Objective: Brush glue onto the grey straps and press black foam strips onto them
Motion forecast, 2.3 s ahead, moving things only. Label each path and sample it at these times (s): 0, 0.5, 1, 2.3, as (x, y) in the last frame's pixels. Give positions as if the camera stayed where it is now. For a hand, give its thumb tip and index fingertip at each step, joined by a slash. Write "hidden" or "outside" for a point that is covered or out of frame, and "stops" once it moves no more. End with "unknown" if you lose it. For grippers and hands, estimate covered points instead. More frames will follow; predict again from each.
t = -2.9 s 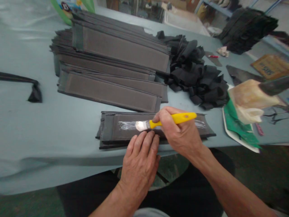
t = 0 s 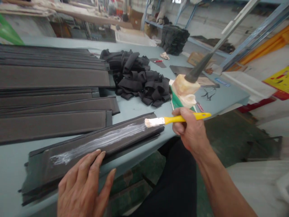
yellow-handled glue brush: (177, 119) (182, 125) (186, 118) (168, 161)
right hand: (181, 109)/(174, 117) (186, 115)/(183, 122) (180, 108)/(177, 119) (174, 135)/(177, 153)

